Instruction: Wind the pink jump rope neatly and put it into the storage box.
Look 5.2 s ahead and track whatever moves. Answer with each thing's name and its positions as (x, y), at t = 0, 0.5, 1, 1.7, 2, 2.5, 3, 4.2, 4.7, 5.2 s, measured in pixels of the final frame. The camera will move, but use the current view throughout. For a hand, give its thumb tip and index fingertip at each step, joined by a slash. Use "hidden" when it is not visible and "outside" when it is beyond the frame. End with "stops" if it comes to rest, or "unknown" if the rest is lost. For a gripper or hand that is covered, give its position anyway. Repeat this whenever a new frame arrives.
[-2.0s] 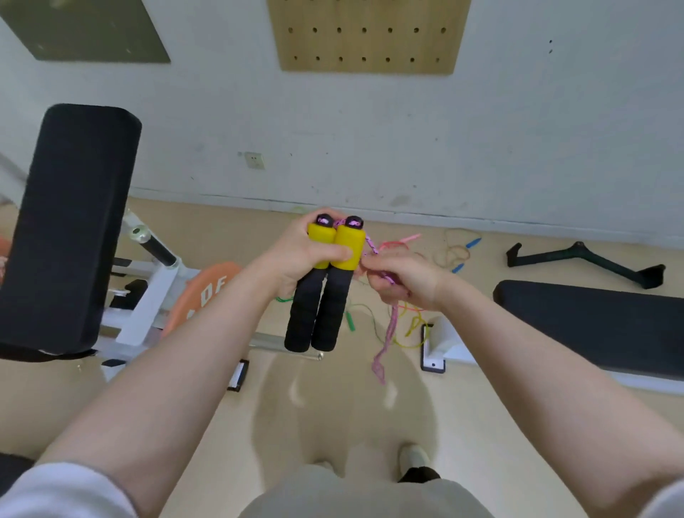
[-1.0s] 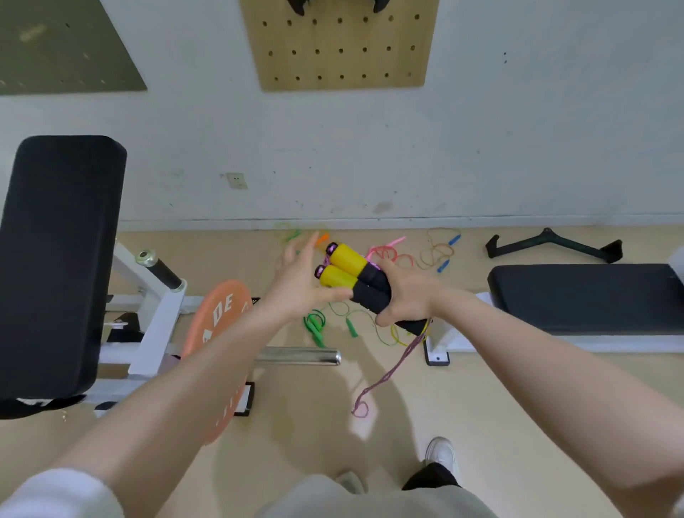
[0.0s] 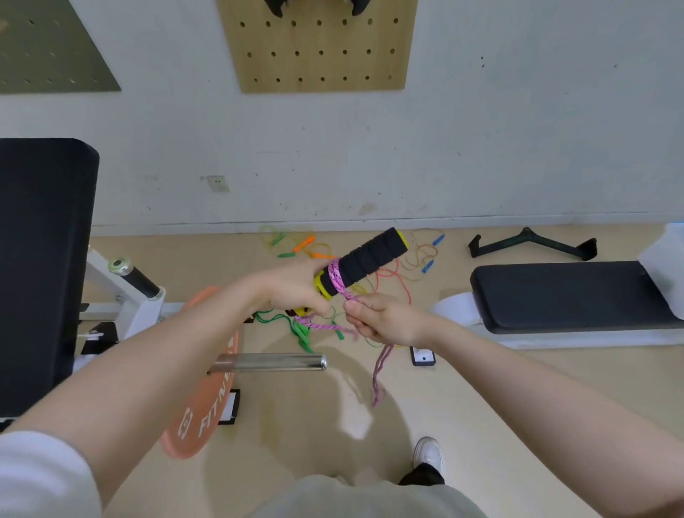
pink jump rope with black and yellow handles: (342, 274) (346, 334) (336, 270) (322, 301) (340, 278) (342, 319) (340, 277) (355, 309) (355, 356) (362, 304)
left hand: (328, 315)/(343, 286) (313, 336)/(331, 304) (317, 314)/(330, 296) (302, 331)/(300, 317) (317, 324)/(325, 307) (319, 328)/(326, 303) (324, 318)/(325, 294) (322, 352)/(331, 332) (327, 329)/(353, 305) (329, 276)/(337, 201)
right hand: (341, 302)/(358, 323) (366, 279)/(382, 275) (341, 305)/(362, 324) (336, 293)/(357, 317) (349, 312)/(369, 337) (371, 285)/(393, 286) (356, 309)/(379, 325) (352, 341)/(376, 364) (366, 322)/(379, 328) (362, 290)/(384, 305)

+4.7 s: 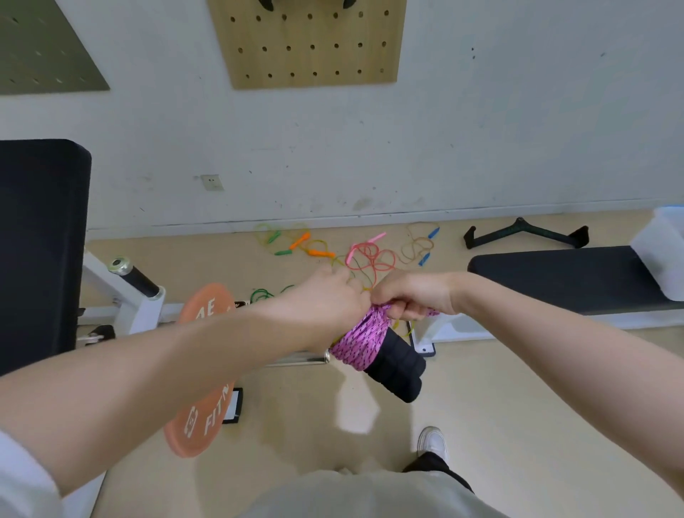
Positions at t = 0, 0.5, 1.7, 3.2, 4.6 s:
pink jump rope with black and yellow handles: (363, 342) (368, 290) (347, 274) (356, 270) (363, 313)
left hand: (334, 316)/(359, 292) (334, 264)/(340, 189) (363, 280)/(368, 272) (380, 285)/(378, 266) (387, 317)/(393, 270)
right hand: (374, 307)/(387, 312) (368, 276)/(390, 291) (364, 262)/(368, 269) (382, 255)/(372, 253) (373, 288)/(375, 299)

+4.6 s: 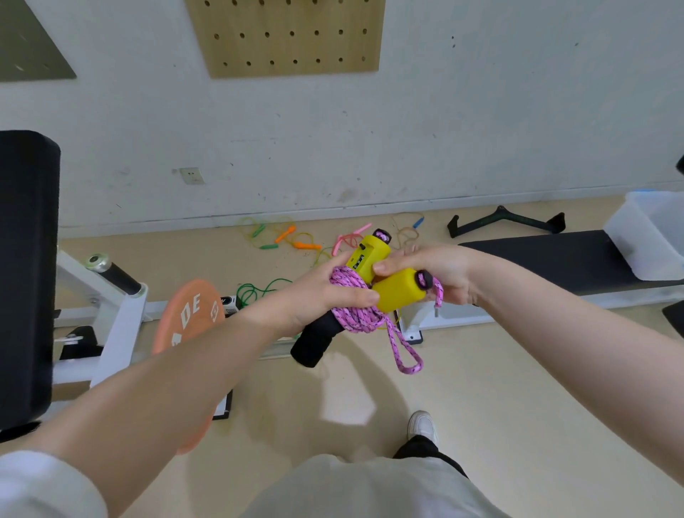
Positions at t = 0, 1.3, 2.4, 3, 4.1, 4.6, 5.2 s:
pink jump rope with black and yellow handles: (355, 299) (328, 279) (332, 278) (331, 261) (330, 262) (338, 267) (331, 249)
left hand: (378, 302)/(382, 255) (356, 292)/(352, 254) (351, 253)/(353, 242) (345, 246)/(348, 231) (338, 250)/(341, 245) (349, 263)/(354, 244) (346, 246)/(345, 231)
right hand: (364, 273)/(366, 285) (347, 282)/(355, 284) (346, 263)/(340, 256) (352, 236)/(353, 237) (354, 241)/(348, 228) (357, 250)/(357, 265) (360, 238)/(354, 221)

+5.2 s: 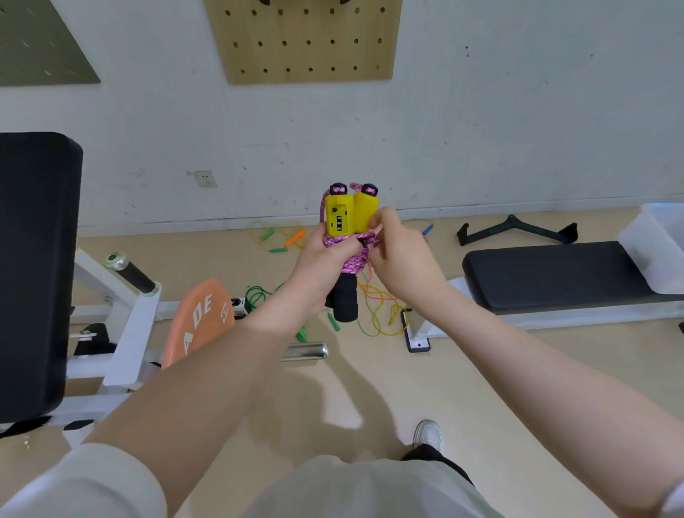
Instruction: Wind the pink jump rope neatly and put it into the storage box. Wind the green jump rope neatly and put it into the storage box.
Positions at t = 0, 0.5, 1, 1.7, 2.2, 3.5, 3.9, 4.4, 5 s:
pink jump rope with black and yellow handles: (348, 252) (338, 256) (421, 245) (626, 242) outside (654, 247) (656, 245) (656, 245) hidden
left hand: (362, 250)/(361, 235) (338, 247)/(338, 239) (441, 224)/(469, 236) outside/(677, 200) outside (678, 209)/(675, 211) (643, 199)/(638, 199) (521, 272)/(518, 269) (359, 240)/(357, 236)
right hand: (376, 242)/(369, 226) (372, 255)/(373, 248) (464, 230)/(470, 219) outside outside outside/(678, 222) (645, 195)/(640, 206) (551, 266)/(543, 272) (404, 228)/(403, 236)

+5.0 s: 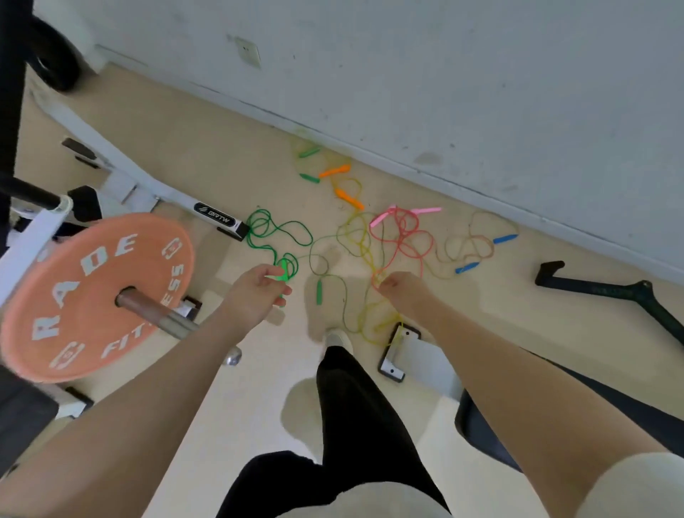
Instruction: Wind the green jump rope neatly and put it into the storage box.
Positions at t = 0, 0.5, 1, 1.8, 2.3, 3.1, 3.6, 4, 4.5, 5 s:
dark green jump rope with bright green handles: (275, 246) (275, 246) (279, 257) (308, 182) (335, 125) (143, 160) (205, 191) (233, 253) (292, 212) (299, 229)
left hand: (280, 285)/(286, 273) (270, 255)/(272, 253) (287, 267)/(276, 266) (322, 162)/(323, 166) (291, 72)/(294, 69) outside (107, 75)/(115, 78) (225, 179)/(207, 202) (269, 149)/(281, 159) (359, 100)/(358, 161)
right hand: (384, 286)/(382, 291) (319, 255)/(319, 262) (300, 269)/(299, 272) (312, 174)/(311, 170) (433, 96)/(419, 91) (136, 116)/(123, 125) (246, 128)/(218, 145) (313, 136)/(284, 149) (376, 195)/(339, 221) (347, 206)/(335, 212)

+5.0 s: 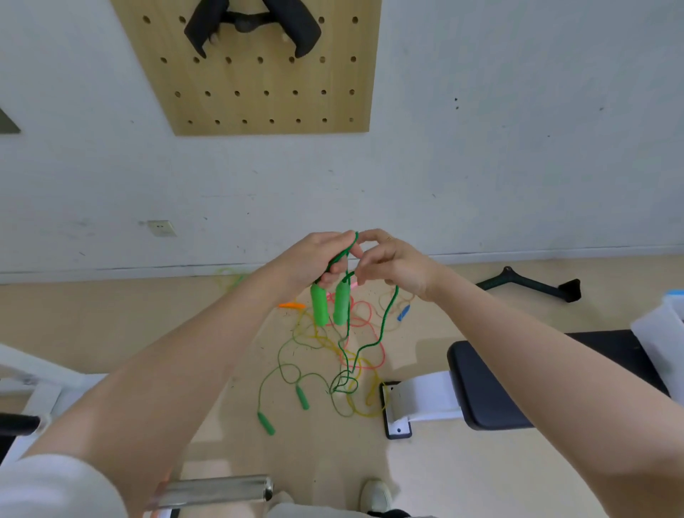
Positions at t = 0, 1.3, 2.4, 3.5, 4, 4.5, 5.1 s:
dark green jump rope with bright green handles: (336, 302) (405, 312) (390, 265) (408, 327) (385, 276) (418, 368) (368, 313)
left hand: (351, 231)/(361, 254) (415, 246)/(439, 262) (377, 231)/(384, 235) (399, 335)/(399, 318) (384, 292)/(376, 292) (397, 385)/(388, 372) (376, 345)/(375, 325)
right hand: (359, 277)/(357, 281) (425, 253)/(434, 269) (376, 312)/(381, 273) (411, 343)/(407, 317) (417, 320)/(434, 348) (411, 342)/(443, 336) (395, 364)/(424, 379)

